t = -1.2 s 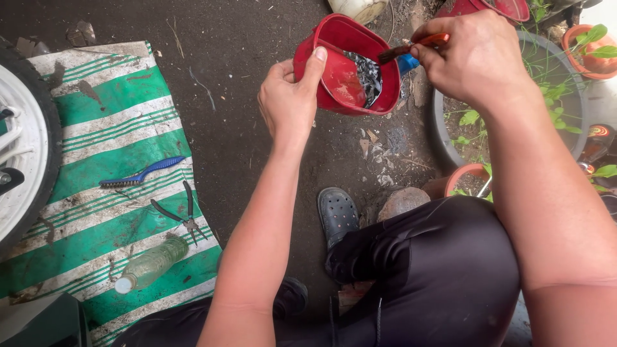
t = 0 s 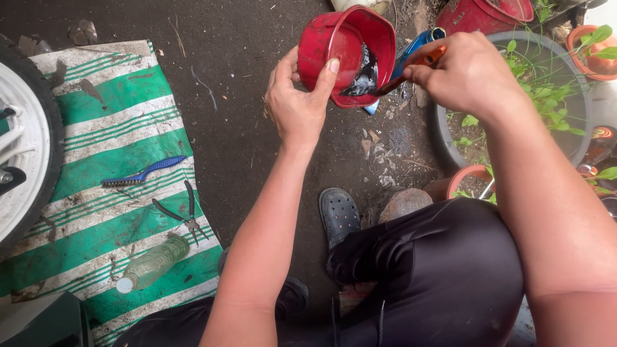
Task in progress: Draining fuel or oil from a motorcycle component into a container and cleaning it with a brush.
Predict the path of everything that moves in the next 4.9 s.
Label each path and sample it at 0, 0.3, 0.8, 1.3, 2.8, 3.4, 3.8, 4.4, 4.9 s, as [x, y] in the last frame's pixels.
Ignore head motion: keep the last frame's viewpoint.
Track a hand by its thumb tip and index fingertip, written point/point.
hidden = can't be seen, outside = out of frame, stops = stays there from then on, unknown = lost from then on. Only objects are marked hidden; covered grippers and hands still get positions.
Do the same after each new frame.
red plastic container: [347, 56] [349, 62] [352, 70] [356, 70] outside outside outside outside outside
orange-handled paintbrush: [413, 70] [401, 76] [391, 79] [399, 82] [506, 44] [468, 34] [470, 37] [474, 39] [477, 36]
left hand: [332, 65]/[300, 51] [325, 69]/[299, 50] [327, 82]/[307, 52] [327, 77]/[308, 52] outside outside outside outside [465, 7]/outside
right hand: [406, 69]/[407, 71] [399, 76]/[395, 79] [394, 76]/[388, 77] [397, 84]/[394, 83] [514, 40]/[508, 42] [477, 36]/[473, 35] [479, 38]/[475, 38] [482, 39]/[478, 39] [484, 37]/[480, 37]

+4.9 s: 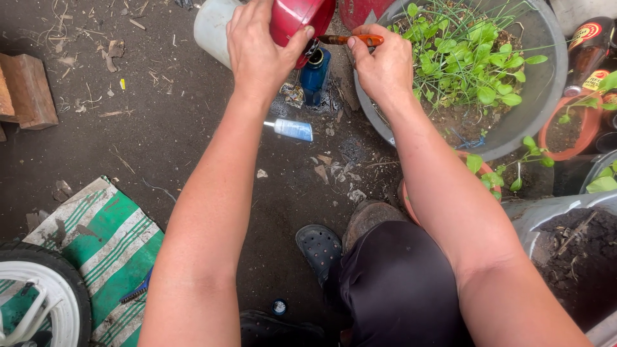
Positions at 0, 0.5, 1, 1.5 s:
red plastic container: [302, 19] [335, 22] [278, 53] [238, 223]
orange-handled paintbrush: [347, 40] [359, 40] [331, 46] [226, 199]
left hand: [311, 29]/outside [337, 51]/outside [258, 57]/[233, 39] [215, 248]/[221, 243]
right hand: [353, 38]/[352, 37] [354, 38]/[351, 41] [333, 47]/[331, 43] [227, 193]/[227, 191]

